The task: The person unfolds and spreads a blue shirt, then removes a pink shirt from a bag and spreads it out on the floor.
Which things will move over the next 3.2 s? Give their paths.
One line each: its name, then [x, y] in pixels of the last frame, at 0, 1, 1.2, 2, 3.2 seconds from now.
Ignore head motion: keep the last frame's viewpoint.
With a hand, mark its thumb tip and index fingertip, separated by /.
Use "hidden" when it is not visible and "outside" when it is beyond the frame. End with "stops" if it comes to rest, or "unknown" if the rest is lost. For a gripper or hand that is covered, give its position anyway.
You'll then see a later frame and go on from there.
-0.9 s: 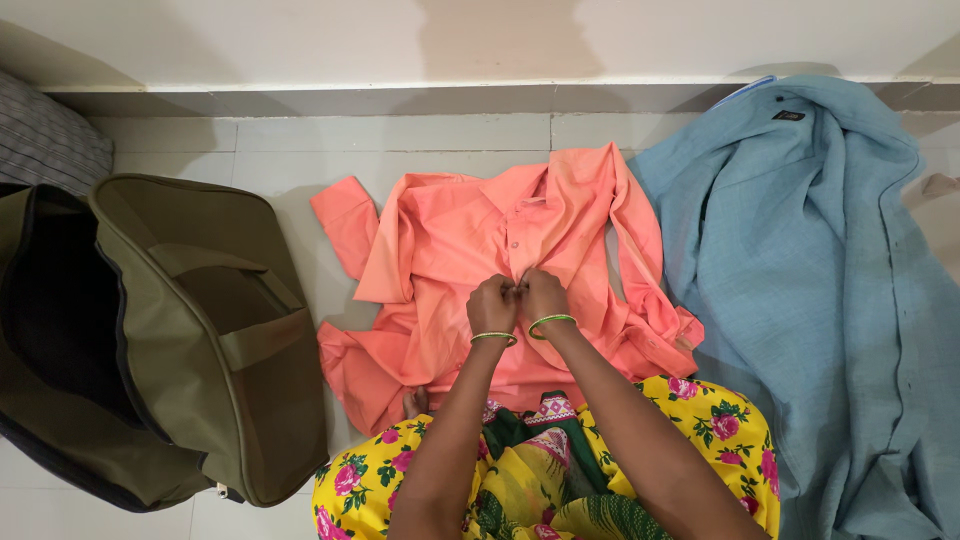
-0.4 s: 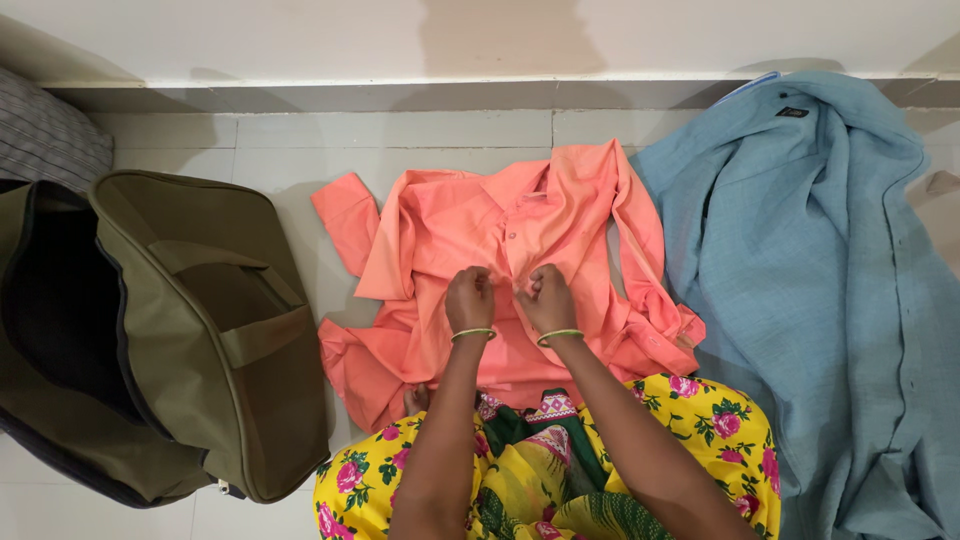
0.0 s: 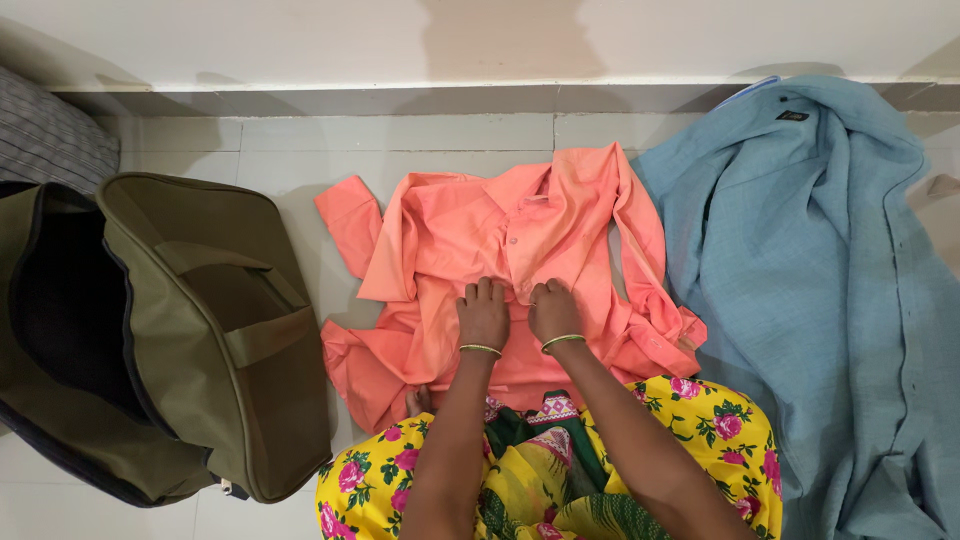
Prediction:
left hand: [504, 303]/[496, 288] [400, 327]/[399, 316] [442, 294]/[436, 286] [526, 298]/[524, 290] [528, 299]/[523, 295]
right hand: [534, 305]/[538, 298] [631, 313]/[640, 306] [591, 294]/[598, 284] [552, 308]/[552, 304] [542, 300]/[543, 293]

